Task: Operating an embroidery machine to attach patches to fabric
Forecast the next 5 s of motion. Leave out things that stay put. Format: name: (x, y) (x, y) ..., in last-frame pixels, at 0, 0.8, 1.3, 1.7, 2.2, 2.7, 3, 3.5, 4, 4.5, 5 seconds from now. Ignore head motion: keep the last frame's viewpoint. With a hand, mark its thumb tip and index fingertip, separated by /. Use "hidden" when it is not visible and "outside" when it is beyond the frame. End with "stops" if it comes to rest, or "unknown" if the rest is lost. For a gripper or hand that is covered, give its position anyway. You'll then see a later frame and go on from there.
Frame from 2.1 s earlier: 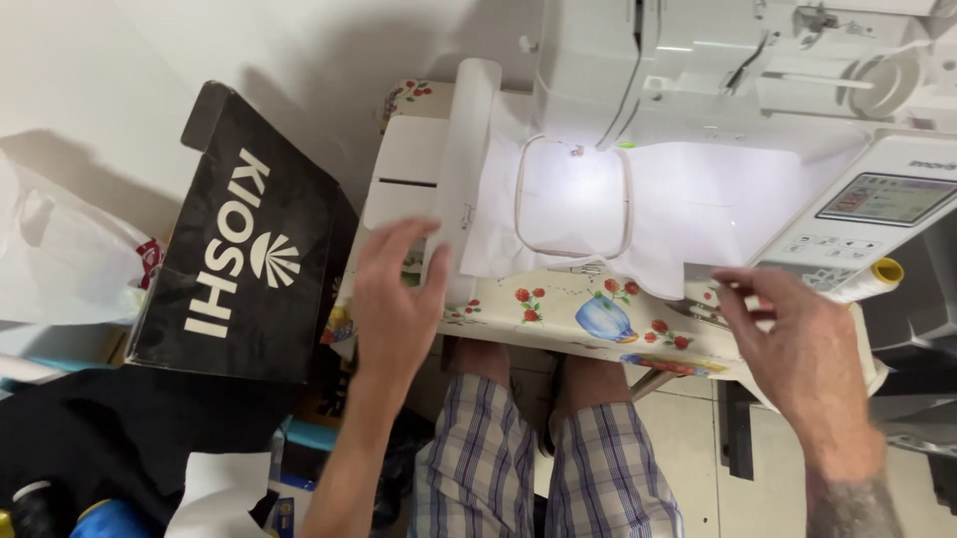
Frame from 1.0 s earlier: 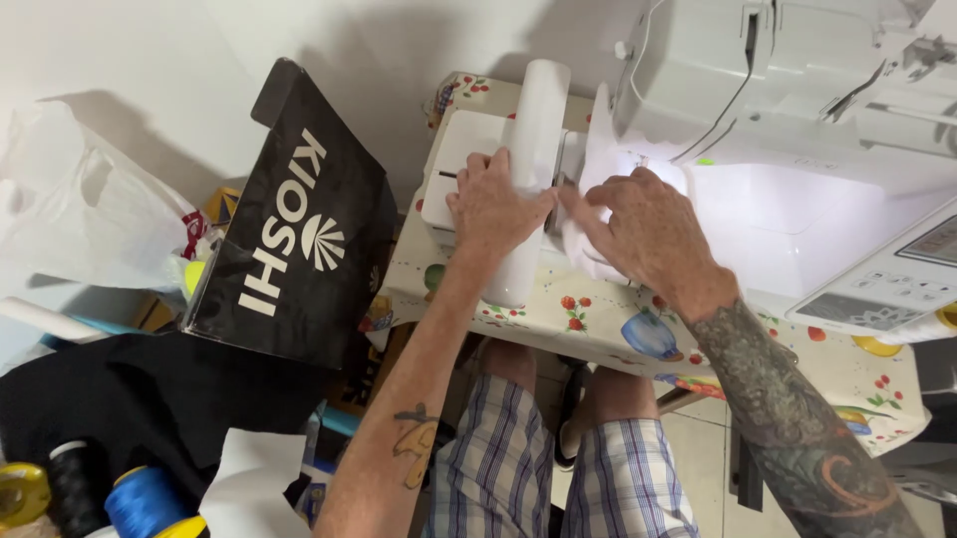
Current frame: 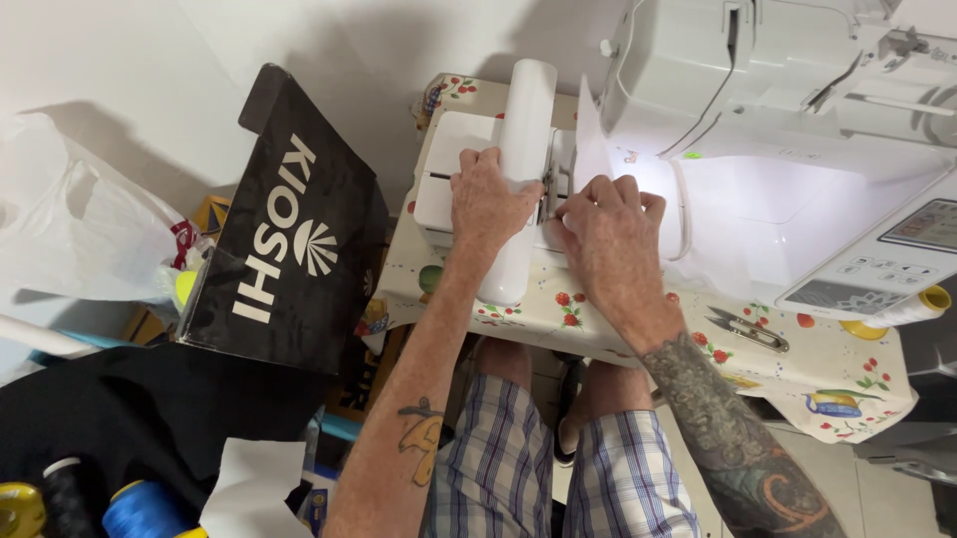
embroidery hoop with white stabilizer: (640, 206) (644, 223) (651, 227) (638, 294) (580, 472) (570, 458) (578, 460) stops
left hand: (538, 190)/(497, 156) (618, 281)/(587, 280) (621, 274)/(597, 268) (591, 332)/(573, 313) (512, 477)/(507, 456) (509, 432)/(513, 418) (621, 292)/(627, 263) (628, 197)/(600, 160) (633, 211)/(621, 184) (629, 208)/(616, 183) (623, 217)/(625, 198)
right hand: (562, 226)/(564, 222) (703, 182)/(715, 172) (757, 163)/(726, 161) (743, 172)/(722, 167) (706, 244)/(693, 228) (671, 185)/(648, 172) (676, 184)/(659, 180) (672, 186)/(663, 185) (675, 184)/(675, 187) (671, 182)/(651, 190) (660, 201)/(645, 198)

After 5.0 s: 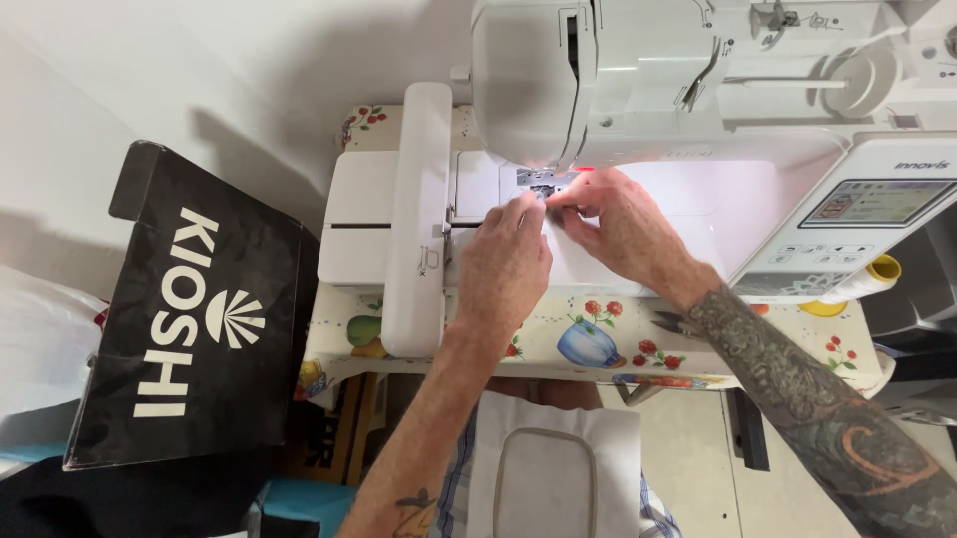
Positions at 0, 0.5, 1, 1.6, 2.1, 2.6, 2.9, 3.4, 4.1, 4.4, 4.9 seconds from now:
clear plastic bobbin cover: (544, 209) hidden hidden hidden (538, 252) stops
small bobbin with white thread: (543, 196) (542, 193) (544, 194) (592, 219) (705, 353) (634, 305) (591, 240) (619, 232) (643, 272) (581, 209) (544, 197)
left hand: (538, 238)/(536, 217) (558, 260)/(542, 248) (558, 263)/(541, 245) (564, 267)/(547, 217) (703, 370)/(705, 331) (660, 349)/(624, 298) (594, 280)/(586, 269) (597, 271)/(597, 272) (616, 326)/(616, 323) (554, 246)/(559, 251) (533, 218)/(532, 222)
right hand: (563, 221)/(547, 220) (555, 207)/(552, 211) (550, 195)/(555, 198) (594, 228)/(599, 198) (701, 363)/(714, 342) (644, 314)/(649, 288) (596, 245)/(600, 228) (630, 229)/(598, 208) (656, 270)/(652, 259) (579, 213)/(584, 199) (555, 200)/(572, 217)

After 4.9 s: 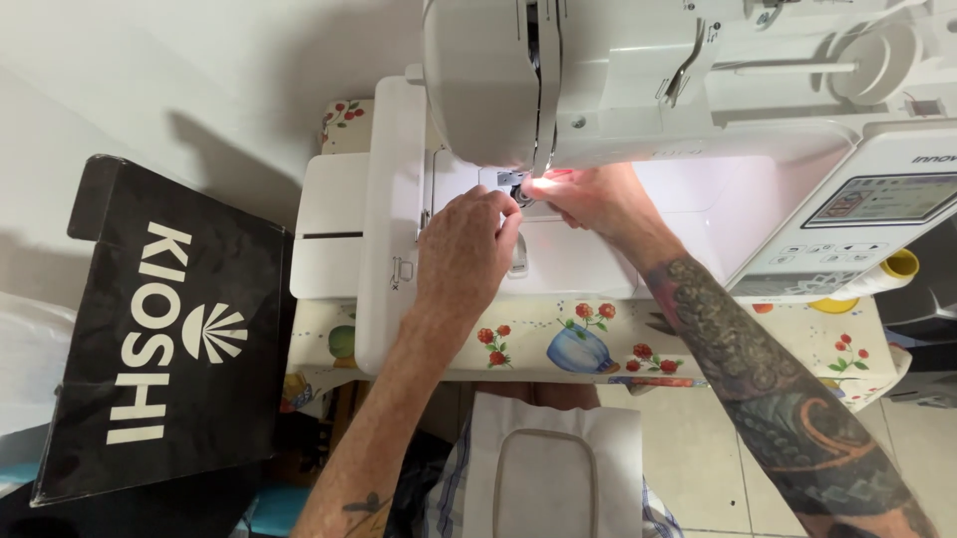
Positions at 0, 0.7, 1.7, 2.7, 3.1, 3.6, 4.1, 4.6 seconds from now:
left hand: (513, 215)/(512, 219) (511, 210)/(511, 215) (531, 212)/(530, 214) (482, 191)/(482, 200) (493, 168)/(487, 182) (465, 192)/(463, 196) (478, 246)/(483, 248) (489, 212)/(490, 210)
right hand: (537, 194)/(555, 212) (553, 200)/(536, 204) (554, 201)/(531, 204) (556, 202)/(527, 199) (549, 202)/(518, 191) (527, 218)/(500, 198) (575, 254)/(550, 244) (499, 227)/(489, 223)

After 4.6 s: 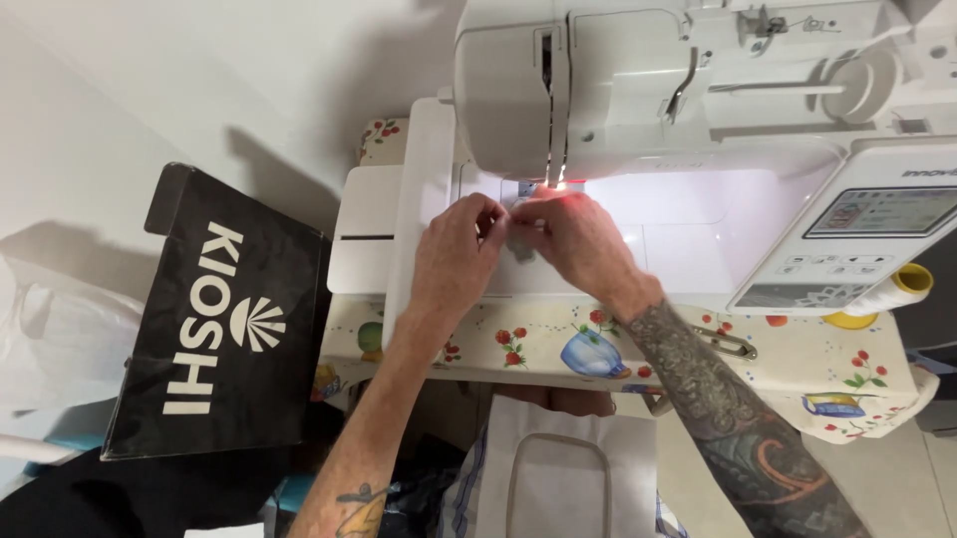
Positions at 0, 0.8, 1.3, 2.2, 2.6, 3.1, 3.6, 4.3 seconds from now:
clear plastic bobbin cover: (520, 247) (524, 248) (530, 288) (559, 231) (542, 212) (603, 273) (580, 293) (547, 207)
left hand: (503, 220)/(504, 219) (520, 266)/(527, 237) (528, 301)/(533, 293) (548, 288)/(539, 268) (531, 268)/(517, 242) (587, 304)/(597, 259) (557, 298)/(565, 289) (490, 255)/(484, 207)
right hand: (513, 236)/(504, 232) (614, 314)/(611, 299) (645, 350)/(634, 331) (576, 216)/(573, 201) (564, 199)/(575, 197) (623, 272)/(620, 254) (642, 321)/(635, 300) (563, 218)/(568, 195)

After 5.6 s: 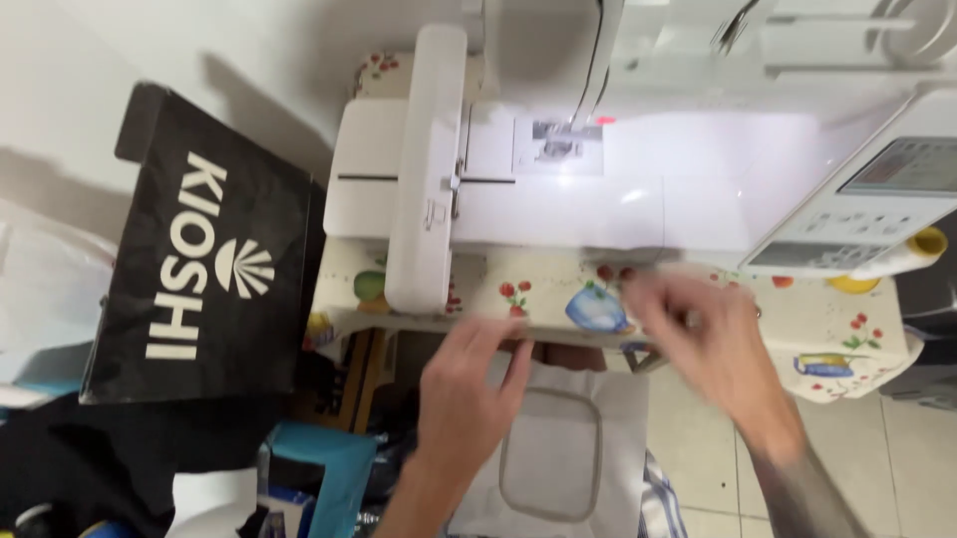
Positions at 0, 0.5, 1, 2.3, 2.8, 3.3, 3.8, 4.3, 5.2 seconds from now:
embroidery hoop with white stabilizer: (552, 454) (554, 463) (583, 445) (575, 222) (554, 184) (558, 184) (558, 180) (569, 182) (557, 183)
left hand: (528, 344)/(522, 319) (489, 481)/(479, 461) (485, 486)/(477, 454) (546, 181)/(533, 138) (468, 187)/(443, 152) (545, 276)/(521, 235) (446, 193)/(407, 152) (444, 187)/(410, 168) (435, 189)/(407, 170)
right hand: (621, 298)/(635, 319) (605, 485)/(628, 469) (680, 464)/(699, 442) (597, 160)/(596, 140) (594, 195)/(589, 168) (482, 187)/(487, 148) (457, 223)/(454, 213) (475, 226)/(475, 218) (453, 232)/(452, 208)

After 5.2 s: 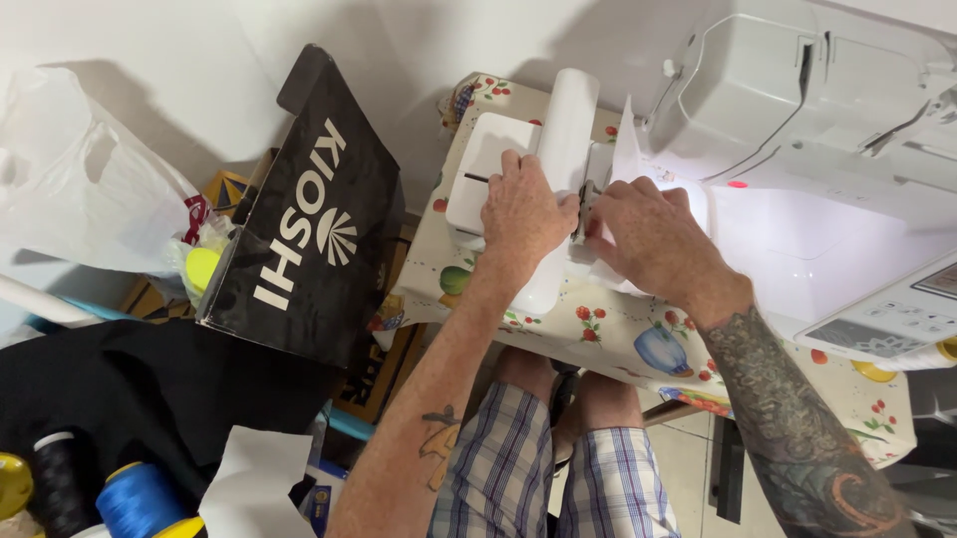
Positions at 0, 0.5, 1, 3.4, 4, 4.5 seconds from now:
black fabric piece: hidden hidden hidden (584, 533) (697, 433) (872, 380)
left hand: (570, 204)/(540, 182) (590, 202)/(542, 172) (675, 357)/(671, 315) outside/(576, 529) (665, 438)/(680, 423) (665, 333)/(670, 315)
right hand: (594, 245)/(593, 224) (605, 268)/(609, 205) outside (902, 451)/(896, 444) (716, 442)/(711, 419) (898, 374)/(881, 343)

